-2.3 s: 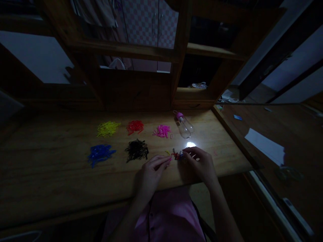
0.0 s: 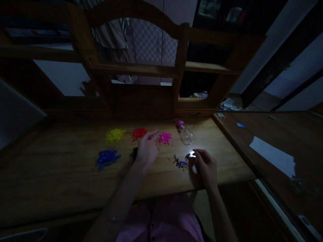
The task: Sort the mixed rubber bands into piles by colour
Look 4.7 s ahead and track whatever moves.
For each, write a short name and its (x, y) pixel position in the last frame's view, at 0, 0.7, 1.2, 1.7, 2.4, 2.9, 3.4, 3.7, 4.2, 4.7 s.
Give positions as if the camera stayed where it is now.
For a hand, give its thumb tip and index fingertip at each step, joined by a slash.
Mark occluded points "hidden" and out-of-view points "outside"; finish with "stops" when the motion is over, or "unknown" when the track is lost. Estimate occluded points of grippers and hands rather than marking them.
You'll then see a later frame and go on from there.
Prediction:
bunch of blue rubber bands: (182, 164) (182, 164) (182, 164) (182, 164) (182, 164) (180, 160) (179, 156) (178, 157) (175, 156) (179, 160)
bunch of red rubber bands: (177, 162) (177, 162) (177, 162) (177, 162) hidden hidden hidden (181, 155) (181, 152) (182, 155)
left hand: (153, 134)/(158, 130) (160, 147)/(167, 146) (167, 162)/(170, 164) unknown
right hand: (197, 153)/(194, 152) (196, 153)/(193, 152) (196, 153)/(194, 152) (196, 153)/(193, 152) (198, 153)/(195, 152) (198, 153)/(195, 151) (184, 157)/(182, 153) (188, 156)/(187, 154) (189, 155)/(187, 153) (185, 157)/(182, 152)

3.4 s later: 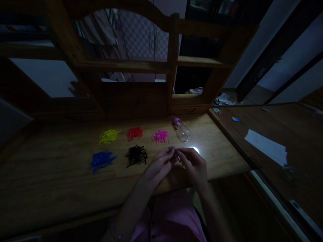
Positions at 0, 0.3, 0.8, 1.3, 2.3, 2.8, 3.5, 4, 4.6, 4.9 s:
bunch of blue rubber bands: (176, 153) (174, 155) (172, 154) (176, 157) (95, 158) hidden hidden hidden hidden hidden
bunch of red rubber bands: hidden (177, 152) (178, 149) (179, 152) (182, 154) (185, 152) (135, 129) hidden hidden hidden
red rubber band: hidden hidden hidden hidden (172, 157) (172, 157) hidden hidden (172, 156) (184, 152)
left hand: (177, 151)/(176, 151) (175, 151)/(175, 150) (171, 151)/(175, 146) (178, 156)/(180, 148) (95, 159)/(96, 150) (113, 161)/(115, 152) (134, 165)/(139, 162) (133, 164)/(137, 161) (135, 164)/(139, 163) (135, 166)/(139, 162)
right hand: (181, 154)/(179, 151) (185, 153)/(183, 151) (185, 152)/(184, 150) (182, 154)/(178, 149) (182, 153)/(181, 154) (186, 150)/(186, 152) (133, 132)/(132, 131) (167, 135)/(164, 136) (179, 156)/(174, 155) (191, 154)/(186, 151)

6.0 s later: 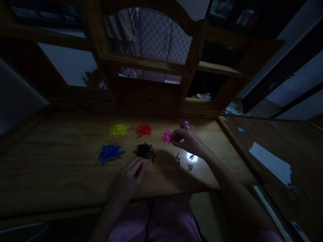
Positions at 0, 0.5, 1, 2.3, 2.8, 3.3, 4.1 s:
red rubber band: (172, 140) (151, 126) hidden hidden hidden hidden hidden
bunch of black rubber bands: (192, 157) hidden hidden (189, 155) (190, 155) (166, 162) (164, 163)
left hand: (146, 165)/(150, 162) (145, 163)/(148, 161) (146, 164)/(149, 163) (144, 163)/(148, 162) (144, 163)/(148, 162) (168, 165)/(169, 160) (163, 165)/(163, 163)
right hand: (174, 142)/(172, 142) (157, 130)/(151, 127) (184, 163)/(176, 159) (197, 155)/(190, 150) (189, 158)/(187, 155) (170, 169)/(169, 162) (171, 165)/(168, 164)

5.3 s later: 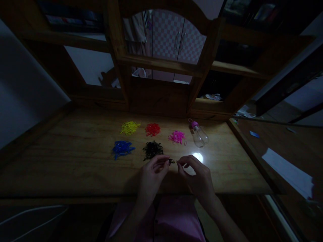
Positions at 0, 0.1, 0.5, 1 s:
bunch of black rubber bands: (171, 161) (169, 160) (154, 159) (153, 161)
yellow rubber band: (176, 161) (177, 161) (152, 133) (137, 122)
left hand: (170, 162)/(169, 159) (167, 162)/(167, 158) (152, 164)/(155, 160) (151, 163)/(155, 161)
right hand: (183, 165)/(179, 165) (184, 164)/(181, 164) (154, 133)/(153, 134) (141, 123)/(137, 121)

